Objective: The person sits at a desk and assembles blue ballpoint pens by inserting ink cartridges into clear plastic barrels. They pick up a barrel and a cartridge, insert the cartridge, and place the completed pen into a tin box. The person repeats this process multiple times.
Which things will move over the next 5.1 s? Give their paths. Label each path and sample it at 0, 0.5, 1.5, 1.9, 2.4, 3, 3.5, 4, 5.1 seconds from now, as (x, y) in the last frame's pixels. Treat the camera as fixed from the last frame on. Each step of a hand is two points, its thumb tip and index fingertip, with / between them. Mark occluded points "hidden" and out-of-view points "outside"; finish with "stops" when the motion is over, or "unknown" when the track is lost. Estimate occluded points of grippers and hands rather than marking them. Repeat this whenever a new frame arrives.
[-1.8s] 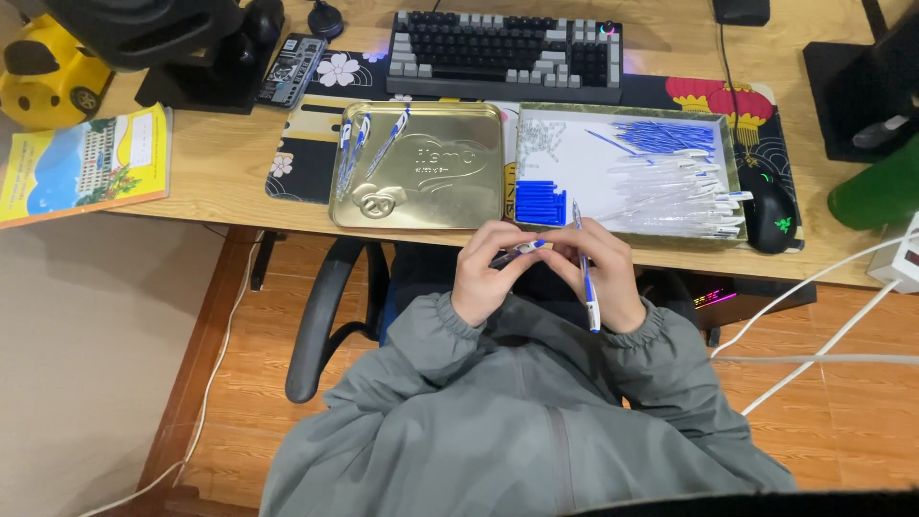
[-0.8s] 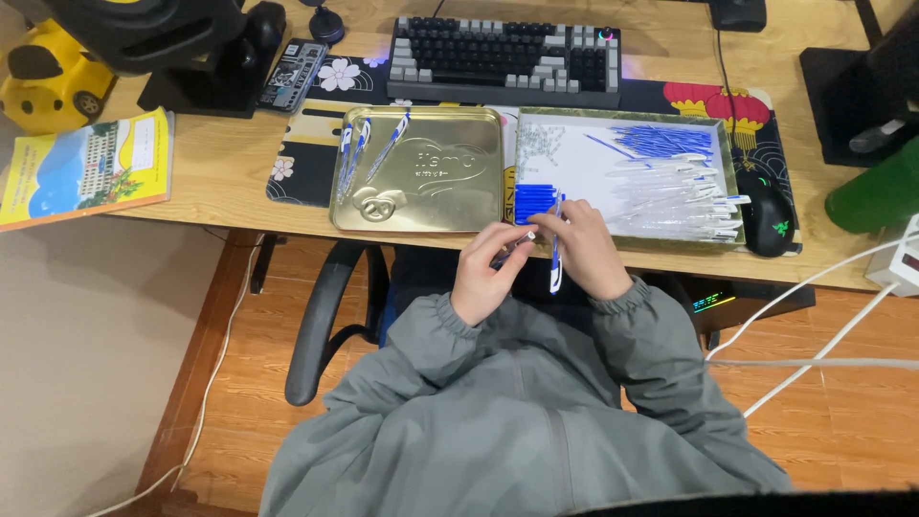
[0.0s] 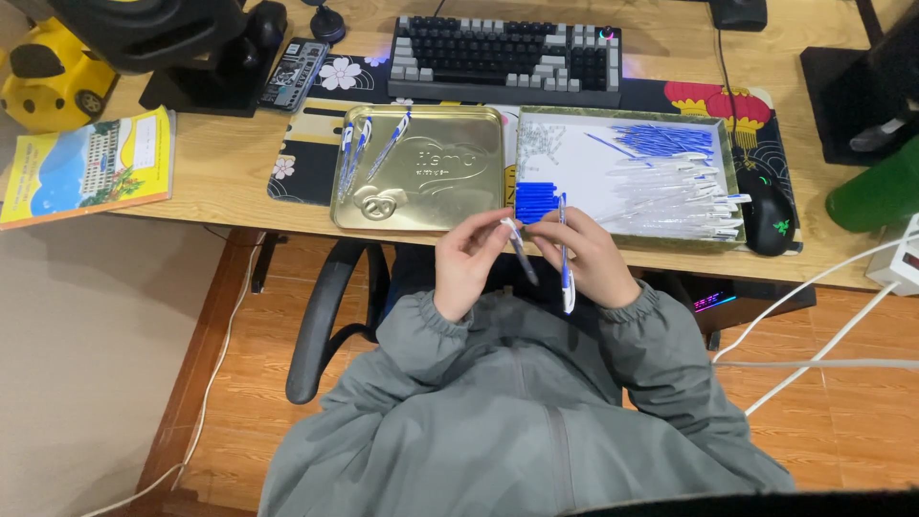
blue and white ballpoint pen: (566, 256) (586, 252) (709, 224) (724, 222) (749, 210) (648, 211) (567, 144) (562, 216) (663, 206)
clear-barrel blue ballpoint pen: (521, 251) (572, 223) (669, 188) (669, 206) hidden hidden hidden hidden hidden
clear-barrel blue ballpoint pen: (389, 145) (389, 145) (389, 145) (389, 145) (389, 145) (389, 145) (389, 145) (389, 145) (403, 162)
thin blue ink cartridge: hidden hidden (574, 239) (556, 220) (556, 219) (565, 222) (542, 203) (512, 195) hidden
left hand: (508, 226)/(511, 207) (524, 234)/(533, 226) (556, 268)/(560, 260) (546, 253)/(549, 247) (546, 252)/(548, 246) (546, 255)/(547, 244) (530, 239)/(535, 230) (512, 227)/(518, 207) (376, 184)/(369, 167)
right hand: (536, 239)/(530, 230) (540, 235)/(541, 219) (675, 201)/(677, 185) (739, 211)/(697, 204) (722, 179)/(722, 176) (608, 164)/(589, 176) (544, 123)/(555, 127) (515, 194)/(507, 183) (637, 180)/(630, 170)

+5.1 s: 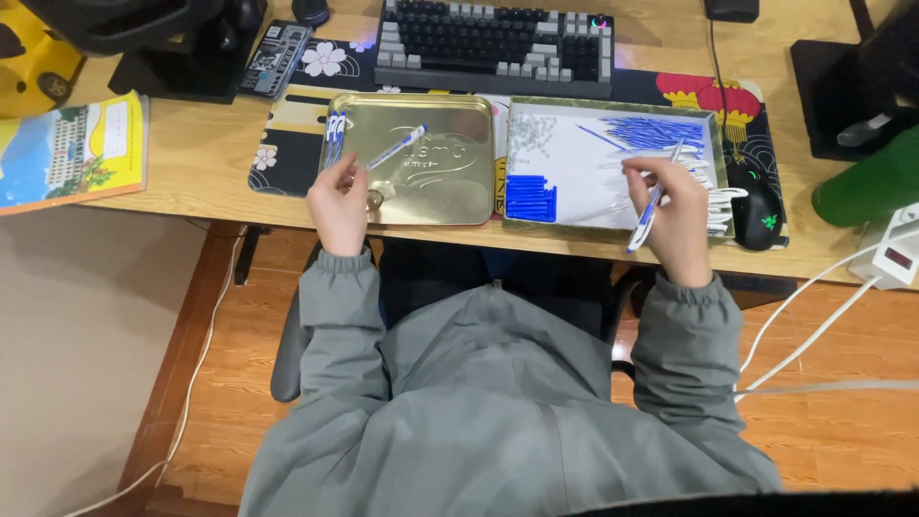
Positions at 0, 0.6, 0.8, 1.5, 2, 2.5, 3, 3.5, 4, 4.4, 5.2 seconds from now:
blue and white ballpoint pen: (655, 198) (632, 239) (630, 237) (572, 257) (577, 279) (582, 275) (589, 275) (603, 274) (575, 274) (606, 279) (540, 234)
clear-barrel blue ballpoint pen: (391, 151) (535, 222) (540, 224) (525, 252) (524, 239) (526, 240) (519, 244) (520, 241) (516, 250) (516, 257) (493, 231)
blue plastic pen plunger: hidden hidden hidden hidden hidden hidden hidden hidden (537, 246) (563, 242) (520, 203)
left hand: (362, 174)/(355, 156) (484, 221)/(482, 203) (492, 225)/(494, 211) (530, 260)/(541, 246) (517, 243)/(514, 215) (520, 246)/(518, 220) (522, 244)/(522, 225) (529, 250)/(526, 223) (529, 251)/(528, 237) (538, 258)/(540, 242) (511, 232)/(511, 207)
right hand: (630, 172)/(623, 162) (590, 215)/(585, 201) (589, 213)/(589, 202) (530, 248)/(529, 231) (531, 250)/(519, 232) (536, 246)/(528, 233) (537, 249)/(527, 245) (549, 240)/(534, 233) (528, 249)/(528, 236) (567, 236)/(562, 233) (518, 216)/(514, 212)

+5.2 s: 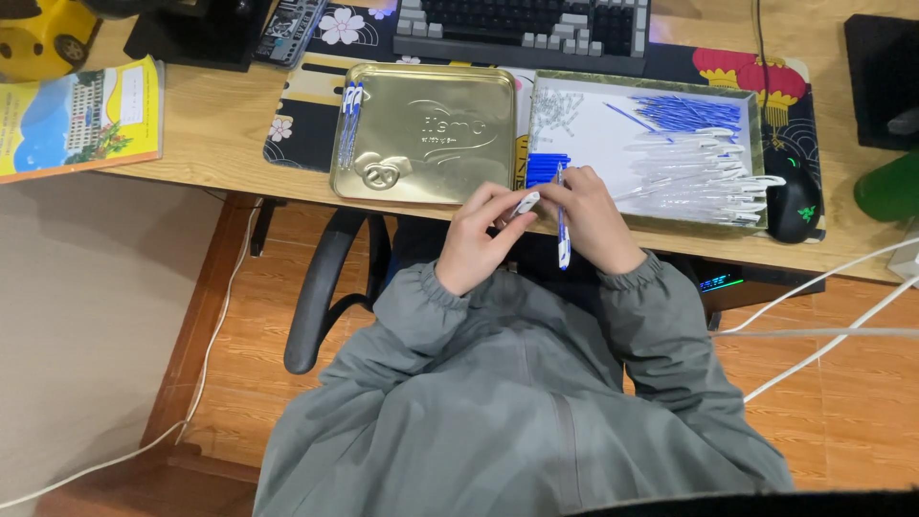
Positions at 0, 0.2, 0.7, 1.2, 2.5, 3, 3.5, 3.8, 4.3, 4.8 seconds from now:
blue and white ballpoint pen: (561, 218) (565, 220) (568, 250) (604, 240) (723, 208) (595, 119) (588, 152) (688, 113) (751, 148) (658, 131)
clear-barrel blue ballpoint pen: (514, 214) (509, 203) (526, 248) (586, 188) (732, 131) hidden hidden hidden hidden hidden
thin blue ink cartridge: hidden hidden hidden hidden (580, 193) (532, 133) (548, 119) (656, 89) hidden hidden
left hand: (532, 215)/(534, 190) (519, 203)/(516, 163) (509, 192)/(516, 179) (546, 221)/(554, 207) (559, 215)/(563, 211) (519, 170)/(521, 163) (538, 159)/(542, 149) (513, 149)/(528, 144) (485, 155)/(499, 153) (495, 168)/(508, 163)
right hand: (539, 199)/(536, 194) (537, 203)/(533, 189) (527, 232)/(526, 210) (570, 193)/(571, 182) (691, 141)/(673, 143) (564, 105)/(567, 110) (534, 123)/(534, 123) (698, 95)/(690, 111) (730, 140)/(732, 132) (657, 116)/(659, 123)

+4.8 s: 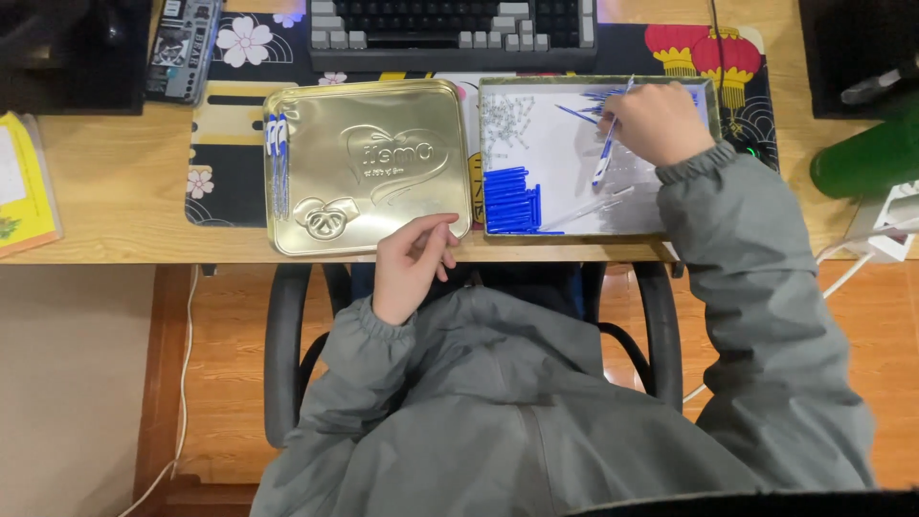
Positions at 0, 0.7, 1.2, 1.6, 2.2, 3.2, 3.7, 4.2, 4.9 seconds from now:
blue and white ballpoint pen: (610, 136) (643, 108) (652, 114) (621, 220) (600, 279) (578, 322) (561, 322) (585, 317) (590, 284)
clear-barrel blue ballpoint pen: (283, 165) (283, 165) (283, 165) (287, 147) (494, 239) (507, 277) (508, 272) (514, 271) (530, 245)
blue plastic pen plunger: hidden hidden hidden hidden hidden (464, 264) (469, 267) (471, 268) (476, 237)
left hand: (444, 229)/(457, 219) (351, 199)/(344, 178) (335, 191)/(322, 176) (293, 181)/(279, 146) (477, 267)/(491, 235) (490, 273)/(479, 248) (495, 273)/(488, 253) (497, 276)/(493, 253) (469, 238)/(483, 221)
right hand: (608, 121)/(611, 127) (647, 100)/(647, 95) (639, 102)/(641, 94) (582, 198)/(576, 185) (556, 258)/(555, 226) (519, 295)/(515, 281) (515, 286)/(511, 278) (533, 281)/(525, 263) (551, 255)/(540, 248)

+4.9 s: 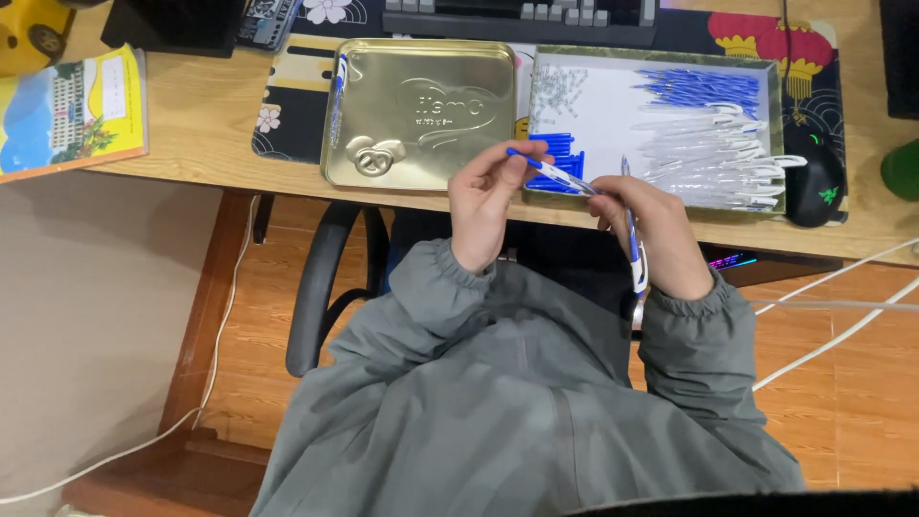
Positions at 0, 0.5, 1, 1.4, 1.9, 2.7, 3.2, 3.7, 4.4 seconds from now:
blue and white ballpoint pen: (632, 230) (715, 209) (723, 207) (668, 216) (672, 220) (762, 195) (785, 196) (668, 194) (631, 207)
clear-barrel blue ballpoint pen: (574, 181) (676, 157) (685, 155) (609, 186) (642, 171) (722, 157) hidden hidden hidden
thin blue ink cartridge: hidden hidden hidden hidden hidden (610, 190) (605, 188) (592, 199) (562, 185)
blue plastic pen plunger: (523, 158) (574, 158) hidden hidden hidden hidden hidden hidden hidden
left hand: (516, 156)/(531, 144) (550, 170)/(571, 166) (560, 191)/(563, 184) (596, 175)/(577, 175) (633, 203)/(629, 216) (593, 213)/(606, 228) (588, 213)/(604, 222) (576, 222)/(595, 227) (558, 207)/(575, 213)
right hand: (594, 197)/(584, 190) (674, 165)/(675, 167) (685, 163)/(687, 162) (623, 191)/(623, 176) (632, 173)/(628, 170) (740, 167)/(737, 151) (750, 154)/(752, 142) (629, 152)/(616, 171) (581, 178)/(559, 172)

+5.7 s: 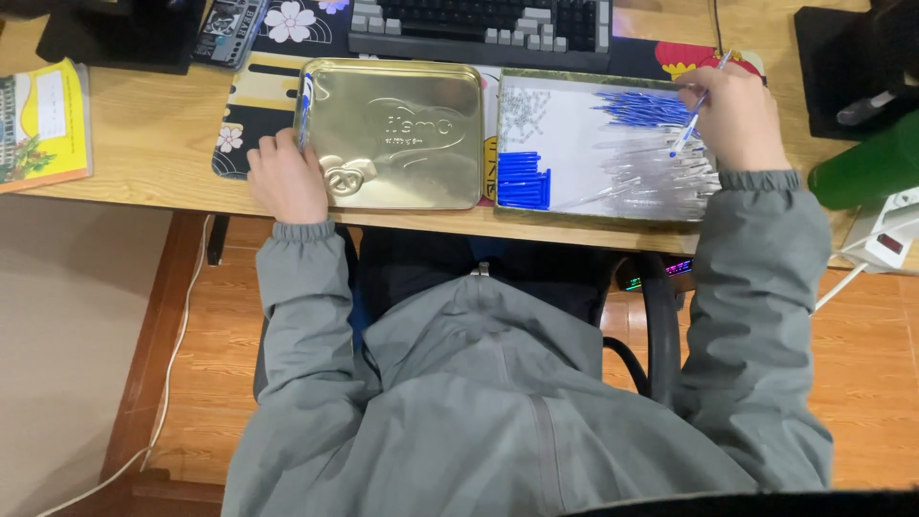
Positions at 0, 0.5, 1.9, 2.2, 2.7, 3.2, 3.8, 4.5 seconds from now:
blue and white ballpoint pen: (699, 106) (682, 219) (586, 291) (592, 289) (585, 289) (584, 286) (589, 284) (588, 293)
clear-barrel blue ballpoint pen: (304, 112) (315, 130) (525, 249) (524, 247) (518, 246) (514, 243) (520, 245) (522, 244)
left hand: (306, 147)/(293, 138) (304, 143)/(298, 146) (515, 246)/(514, 217) (516, 246)/(513, 221) stops
right hand: (689, 94)/(683, 86) (642, 185)/(636, 180) (531, 257)/(525, 244) stops

